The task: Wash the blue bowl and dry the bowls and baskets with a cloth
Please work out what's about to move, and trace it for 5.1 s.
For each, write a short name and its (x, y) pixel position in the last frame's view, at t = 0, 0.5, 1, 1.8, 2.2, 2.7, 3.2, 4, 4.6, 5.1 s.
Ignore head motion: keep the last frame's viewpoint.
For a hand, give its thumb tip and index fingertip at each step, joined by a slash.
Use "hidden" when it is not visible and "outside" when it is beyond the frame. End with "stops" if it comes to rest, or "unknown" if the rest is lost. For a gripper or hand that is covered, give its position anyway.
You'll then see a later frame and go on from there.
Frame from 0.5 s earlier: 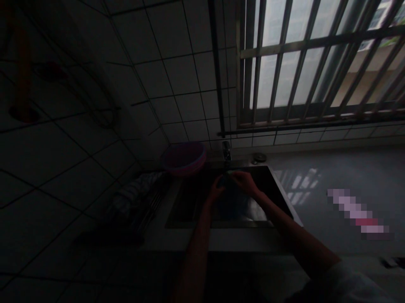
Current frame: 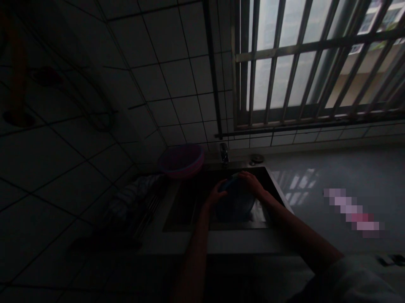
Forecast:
blue plastic bowl: (235, 197) (233, 199) (232, 201) (229, 197) (228, 193) (230, 193) (231, 193) (231, 202) (230, 195) (230, 195)
green dish cloth: (238, 177) (235, 177) (229, 183) (240, 180) (243, 178) (248, 177) (241, 179) (230, 183) hidden hidden
left hand: (226, 195)/(227, 180) (223, 191)/(226, 182) (224, 191)/(226, 180) (219, 184)/(220, 179) (215, 181)/(215, 177) (213, 181)/(213, 178) (215, 182)/(215, 177) (221, 186)/(224, 181) (211, 183)/(212, 178) (212, 183)/(213, 179)
right hand: (240, 181)/(234, 180) (237, 183)/(233, 178) (233, 187)/(227, 186) (241, 182)/(235, 178) (243, 179)/(239, 177) (244, 179)/(240, 177) (246, 178)/(243, 177) (237, 185)/(230, 181) (243, 180)/(238, 177) (243, 179)/(239, 176)

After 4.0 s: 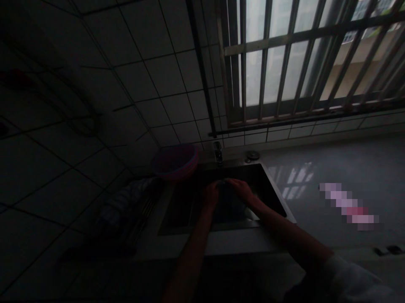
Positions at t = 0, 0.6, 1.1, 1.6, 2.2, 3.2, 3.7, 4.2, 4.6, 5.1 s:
green dish cloth: (226, 182) hidden hidden hidden (230, 180) (232, 176) (234, 174) (229, 180) (232, 179) (233, 178)
left hand: (216, 186)/(220, 180) (207, 183)/(208, 178) (208, 183)/(209, 179) (208, 183)/(208, 179) (216, 187)/(219, 181) (218, 186)/(222, 181) (216, 187)/(217, 176) (216, 187)/(220, 180) stops
right hand: (232, 184)/(225, 180) (239, 179)/(234, 176) (239, 178)/(234, 175) (240, 178)/(235, 174) (235, 183)/(228, 180) unknown

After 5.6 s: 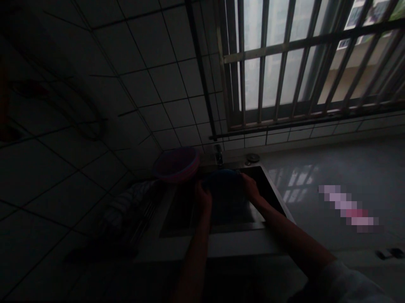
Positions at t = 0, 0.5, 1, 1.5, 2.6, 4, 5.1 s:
blue plastic bowl: (226, 194) (229, 198) (228, 195) (228, 197) (229, 199) (227, 196) (232, 200)
left hand: (206, 187)/(203, 180) (213, 186)/(211, 181) (208, 186)/(208, 182) (209, 187)/(209, 183) (211, 187)/(210, 180) (206, 184)/(206, 182) (218, 189)/(218, 180)
right hand: (242, 179)/(237, 175) (239, 181)/(234, 177) (241, 179)/(236, 176) (240, 181)/(236, 178) (238, 183)/(237, 182) (241, 183)/(242, 183) (238, 188)/(239, 188)

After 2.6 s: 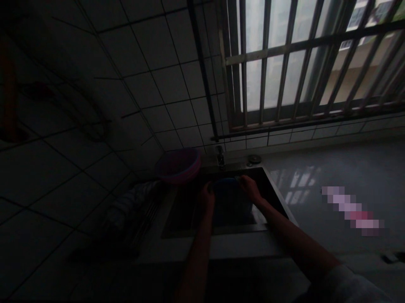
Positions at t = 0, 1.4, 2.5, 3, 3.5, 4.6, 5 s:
left hand: (212, 188)/(212, 181) (208, 185)/(208, 182) (220, 189)/(220, 180) (208, 185)/(208, 184) (226, 191)/(230, 184) (221, 190)/(218, 178) (205, 185)/(205, 182)
right hand: (240, 184)/(239, 183) (242, 184)/(244, 184) (239, 189)/(241, 188) (242, 183)/(245, 183) (237, 192)/(238, 191) (240, 191)/(239, 188) (242, 185)/(244, 184)

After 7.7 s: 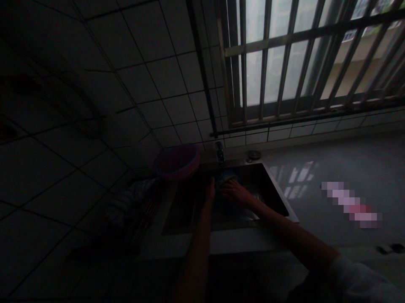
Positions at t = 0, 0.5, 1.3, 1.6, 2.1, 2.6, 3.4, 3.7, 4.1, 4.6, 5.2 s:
green dish cloth: (230, 183) (227, 180) (227, 182) (228, 179) (234, 178) (236, 176) (230, 181) (233, 176) (227, 181) (229, 181) (226, 177)
left hand: (213, 174)/(218, 186) (214, 180)/(218, 179) (212, 175)/(219, 185) (212, 175)/(217, 186) (213, 174)/(218, 186) (211, 174)/(217, 186) (212, 183)/(215, 180) (213, 180)/(217, 187) (214, 179)/(217, 184) (215, 178)/(218, 185) (217, 180)/(222, 184)
right hand: (222, 196)/(217, 192) (225, 192)/(219, 187) (225, 192)/(218, 189) (224, 194)/(218, 192) (229, 189)/(222, 182) (230, 185)/(225, 178) (227, 193)/(218, 188) (230, 184)/(223, 178) (221, 199)/(213, 196) (223, 199)/(213, 194) (227, 189)/(221, 184)

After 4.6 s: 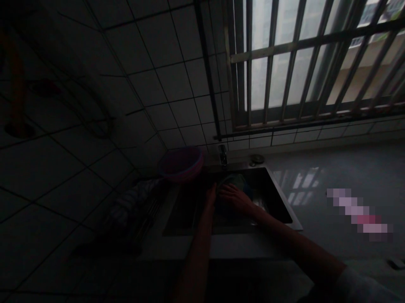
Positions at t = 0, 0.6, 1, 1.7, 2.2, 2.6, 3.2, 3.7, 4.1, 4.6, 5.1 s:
green dish cloth: (232, 183) (229, 180) (228, 186) (233, 184) (229, 181) (231, 184) (230, 183) (236, 182) (237, 181) (242, 179) (231, 187)
right hand: (225, 202)/(216, 197) (230, 192)/(224, 187) (224, 200)/(216, 193) (229, 195)/(222, 189) (231, 191)/(225, 184) (226, 202)/(217, 196) (229, 197)/(221, 190) (229, 195)/(224, 188) (234, 187)/(229, 180) (241, 181)/(236, 174) (224, 204)/(217, 196)

